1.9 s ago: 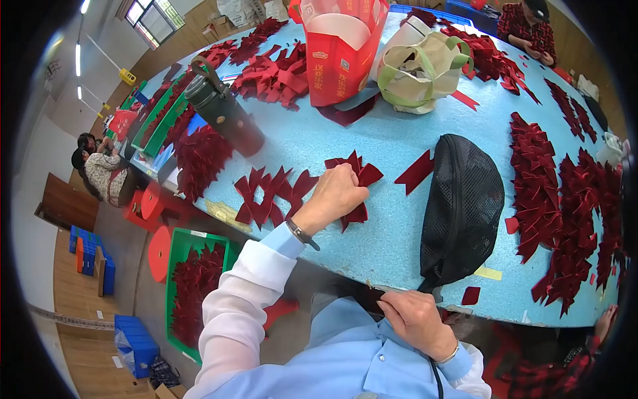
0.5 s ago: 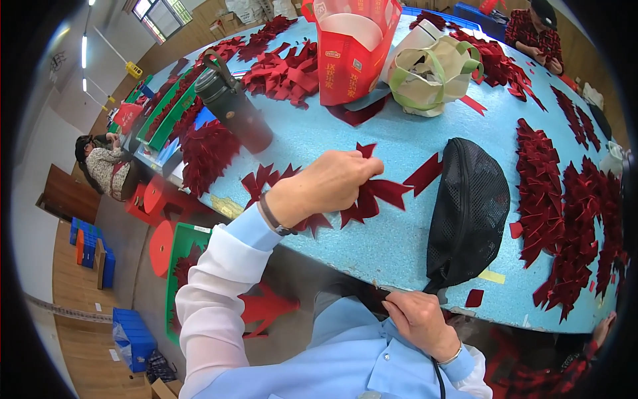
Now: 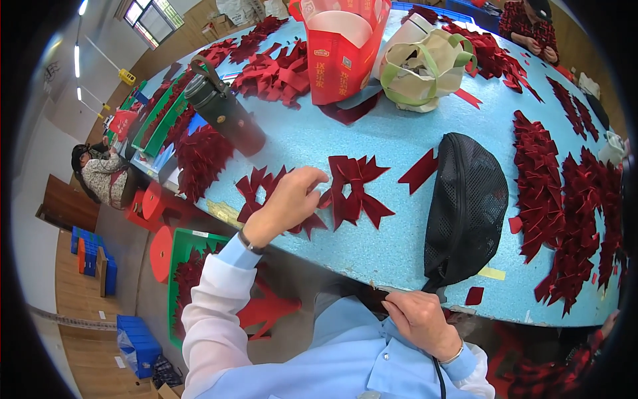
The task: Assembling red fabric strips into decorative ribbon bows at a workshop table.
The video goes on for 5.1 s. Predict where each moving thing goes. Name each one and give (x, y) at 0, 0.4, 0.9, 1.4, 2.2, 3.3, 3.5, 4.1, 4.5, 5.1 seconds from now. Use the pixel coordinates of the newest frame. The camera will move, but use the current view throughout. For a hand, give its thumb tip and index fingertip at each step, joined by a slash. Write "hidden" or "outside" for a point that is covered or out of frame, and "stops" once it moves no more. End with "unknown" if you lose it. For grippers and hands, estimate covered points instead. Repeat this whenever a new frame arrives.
dark red velvet bow: hidden hidden hidden hidden hidden hidden (611, 274) hidden (536, 309) (470, 288)
left hand: (316, 197)/(324, 179) (315, 210)/(322, 197) (323, 201)/(330, 193) (378, 193)/(393, 178) (496, 259)/(510, 252) (578, 274)/(582, 258) (589, 278)/(597, 264) (582, 301)/(587, 291) (540, 309)/(540, 293) (462, 289)/(468, 276)

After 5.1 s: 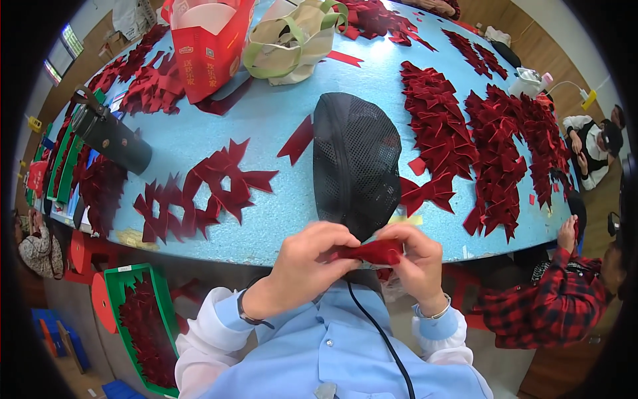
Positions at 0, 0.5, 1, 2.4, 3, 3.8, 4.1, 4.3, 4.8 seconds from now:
dark red velvet bow: (367, 253) (366, 250) (338, 285) (332, 293) (332, 289) (330, 297) (323, 273) (324, 274) (321, 289)
left hand: (353, 258)/(354, 240) (336, 260)/(346, 254) (326, 297)/(326, 272) (322, 286)/(323, 276) (304, 279)/(304, 269) (331, 300)/(333, 297) (320, 275)/(321, 271) (315, 275)/(317, 265) (298, 291)/(301, 266)
right hand: (386, 246)/(384, 231) (383, 251)/(369, 247) (362, 295)/(367, 282) (363, 272)/(359, 264) (347, 282)/(344, 271) (347, 264)/(346, 260) (366, 269)/(365, 266) (337, 291)/(338, 283) (339, 301)/(331, 308)

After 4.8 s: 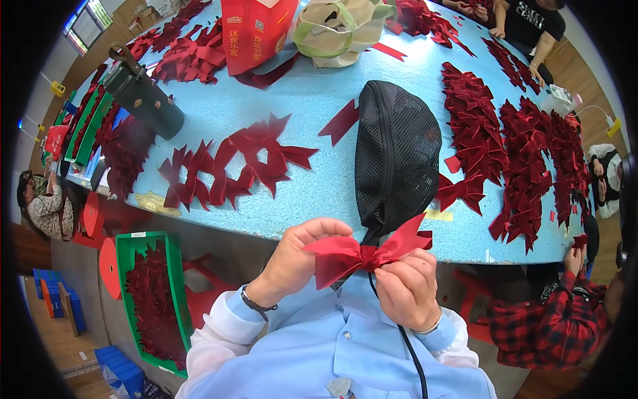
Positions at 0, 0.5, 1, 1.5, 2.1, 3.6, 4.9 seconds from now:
dark red velvet bow: (367, 256) (362, 261) (354, 256) (339, 262) (342, 278) (343, 292) (353, 313)
left hand: (344, 256)/(347, 232) (352, 274)/(356, 254) (342, 257)/(346, 243) (332, 253)/(337, 246) (346, 283)/(353, 264) (349, 292)/(348, 292) (363, 303)/(366, 296)
right hand: (384, 271)/(381, 273) (365, 284)/(366, 284) (369, 265)/(375, 264) (364, 265)/(363, 273) (357, 262)/(361, 248) (368, 265)/(363, 253) (367, 280)/(368, 273)

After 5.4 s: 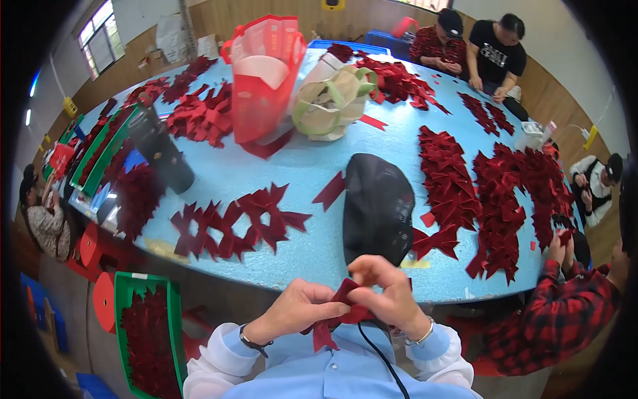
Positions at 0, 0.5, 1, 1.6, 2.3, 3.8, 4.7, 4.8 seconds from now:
dark red velvet bow: (341, 309) (368, 292) (330, 310) (284, 255) (311, 178) (173, 282) (171, 274) (172, 274)
dark red velvet bow: (277, 214) (277, 214) (277, 214) (277, 214) (277, 214) (274, 214) (297, 180) (299, 179)
left hand: (343, 311)/(345, 314) (369, 289)/(371, 288) (340, 302)/(329, 312) (291, 250)/(292, 259) (316, 180)/(316, 188) (171, 278)/(178, 285) (171, 270)/(174, 277) (172, 271)/(174, 277)
right hand: (349, 278)/(349, 274) (375, 273)/(373, 266) (347, 279)/(349, 277) (296, 231)/(298, 221) (325, 163)/(325, 155) (207, 217)/(220, 211) (233, 185)/(241, 180) (234, 183)/(243, 179)

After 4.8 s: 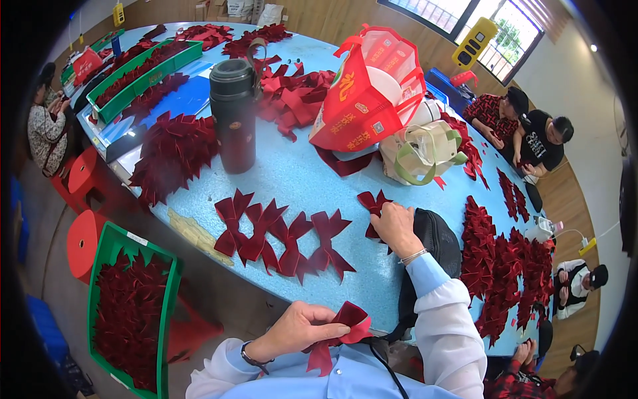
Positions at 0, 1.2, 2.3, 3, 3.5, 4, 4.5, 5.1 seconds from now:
dark red velvet bow: (339, 332) (511, 330) (451, 328) (440, 324) (437, 331) (434, 336) (469, 317) (510, 307)
dark red velvet bow: (378, 211) (374, 208) (374, 208) (374, 208) (374, 208) (374, 208) (374, 208) (380, 187)
left hand: (345, 330)/(339, 335) (508, 328)/(505, 329) (440, 332)/(458, 332) (437, 314)/(435, 306) (439, 326)/(437, 321) (434, 322)/(434, 319) (446, 241)/(448, 236) (465, 217)/(466, 212)
right hand: (373, 218)/(384, 217) (519, 319)/(519, 314) (458, 335)/(450, 324) (445, 336)/(443, 323) (437, 338)/(434, 330) (435, 339)/(432, 334) (472, 319)/(468, 315) (513, 309)/(507, 305)

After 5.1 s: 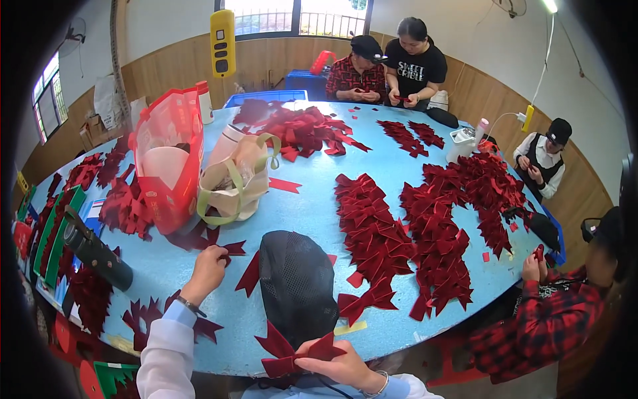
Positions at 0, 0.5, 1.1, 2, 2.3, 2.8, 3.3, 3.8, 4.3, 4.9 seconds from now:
dark red velvet bow: (296, 358) (251, 388) outside (238, 383) (239, 380) (230, 383) (222, 385) outside outside (233, 398)
left hand: (221, 260)/(224, 253) (207, 373)/(215, 368) (199, 388)/(204, 390) (220, 374)/(224, 373) (222, 376)/(226, 376) (217, 381)/(220, 373) (220, 387)/(223, 379) outside outside/(236, 398) outside/(213, 385)
right hand: (301, 361)/(296, 354) (255, 391)/(254, 385) outside (247, 380)/(246, 379) (250, 376)/(247, 376) (243, 380)/(242, 379) (243, 386)/(241, 380) (237, 395)/(230, 382) (240, 395)/(236, 388) (248, 391)/(249, 385)

